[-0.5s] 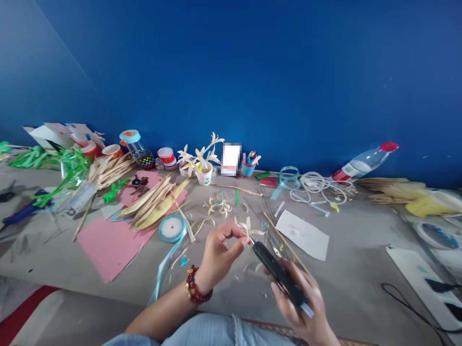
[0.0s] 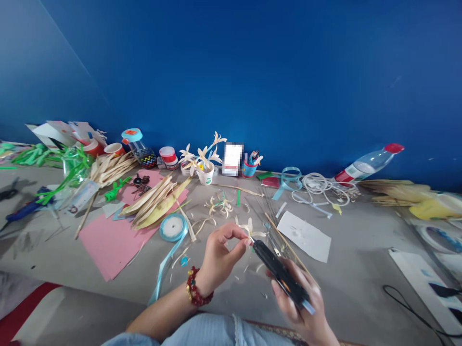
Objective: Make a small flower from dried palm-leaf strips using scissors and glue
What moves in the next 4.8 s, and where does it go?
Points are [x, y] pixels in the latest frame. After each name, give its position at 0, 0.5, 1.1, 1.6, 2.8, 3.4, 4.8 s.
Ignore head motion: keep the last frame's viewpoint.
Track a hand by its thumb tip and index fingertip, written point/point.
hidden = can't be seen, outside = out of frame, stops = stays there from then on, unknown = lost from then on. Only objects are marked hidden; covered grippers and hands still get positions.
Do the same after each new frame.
black hot glue gun: [280, 273] [281, 274] [281, 275] [280, 275] [280, 276] [281, 276] [321, 259]
small pale palm-leaf flower: [250, 231] [250, 232] [251, 233] [252, 232] [252, 233] [252, 234] [211, 225]
left hand: [248, 238]/[247, 245] [249, 239]/[248, 246] [250, 239]/[248, 246] [250, 240]/[249, 247] [250, 240]/[250, 247] [251, 241]/[250, 247] [212, 234]/[210, 238]
right hand: [277, 278]/[273, 265] [278, 279]/[275, 268] [278, 280]/[275, 270] [278, 281]/[276, 270] [278, 280]/[276, 274] [278, 281]/[276, 271] [331, 269]/[330, 259]

